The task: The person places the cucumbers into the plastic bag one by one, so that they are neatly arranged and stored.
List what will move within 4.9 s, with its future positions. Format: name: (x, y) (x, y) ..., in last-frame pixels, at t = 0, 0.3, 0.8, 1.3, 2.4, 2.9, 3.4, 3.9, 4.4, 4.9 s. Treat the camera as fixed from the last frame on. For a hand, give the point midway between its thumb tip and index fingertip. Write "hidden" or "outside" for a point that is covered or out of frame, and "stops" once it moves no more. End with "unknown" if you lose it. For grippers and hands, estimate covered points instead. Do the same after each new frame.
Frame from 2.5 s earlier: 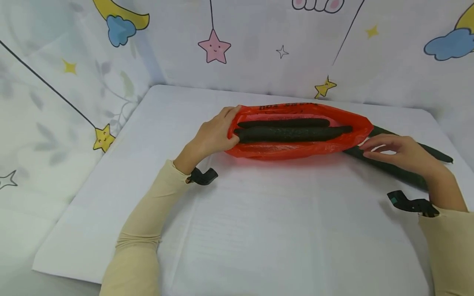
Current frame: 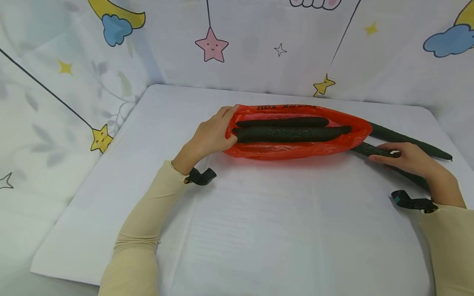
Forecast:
curved dark green cucumber: (389, 158) (390, 154) (392, 148) (397, 141) (394, 128) (384, 127) (369, 126) (349, 128) (332, 129) (317, 128)
right hand: (378, 154) (381, 152) (386, 147) (390, 141) (387, 125) (378, 124) (365, 126) (348, 131) (330, 132) (315, 132)

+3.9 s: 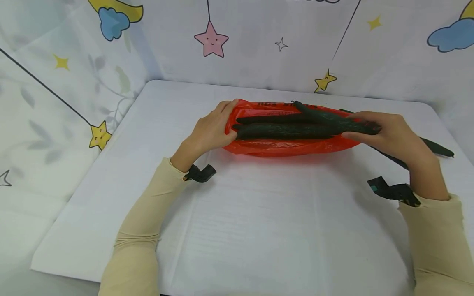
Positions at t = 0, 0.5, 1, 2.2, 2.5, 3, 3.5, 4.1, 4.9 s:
curved dark green cucumber: (351, 126) (333, 126) (318, 125) (297, 125) (294, 124) (289, 122) (288, 119) stops
right hand: (350, 129) (331, 129) (316, 129) (289, 128) (283, 128) (277, 124) (278, 121) stops

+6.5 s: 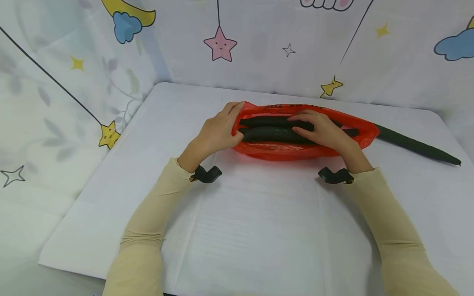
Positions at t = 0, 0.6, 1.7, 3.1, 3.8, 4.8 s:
right hand: (293, 126) (299, 126) (332, 121) (361, 112) (370, 110) (384, 121)

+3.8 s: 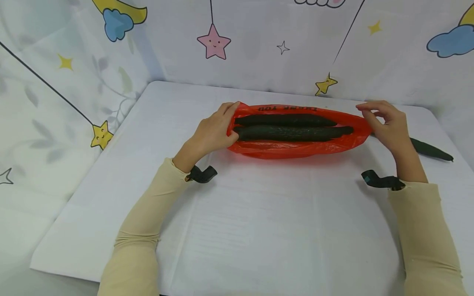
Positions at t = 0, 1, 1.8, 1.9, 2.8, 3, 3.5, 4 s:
straight dark green cucumber: (398, 139) (398, 139) (398, 133) (398, 132) (398, 133) (397, 133) (396, 129) (396, 123)
right hand: (363, 108) (377, 118) (379, 125) (378, 124) (378, 125) (377, 125) (377, 120) (377, 114)

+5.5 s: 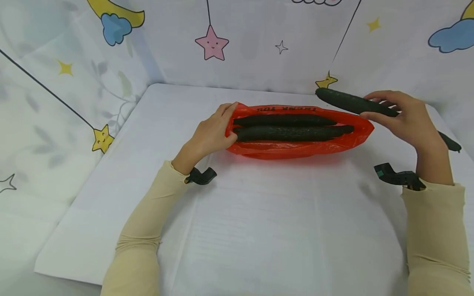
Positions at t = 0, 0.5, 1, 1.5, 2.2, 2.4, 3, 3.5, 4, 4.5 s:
straight dark green cucumber: (390, 113) (378, 117) (356, 123) (334, 125) (313, 125) (307, 125) (292, 124) (292, 121) stops
right hand: (367, 106) (354, 113) (333, 124) (313, 125) (291, 125) (286, 125) (275, 124) (274, 120) (275, 121) (278, 122)

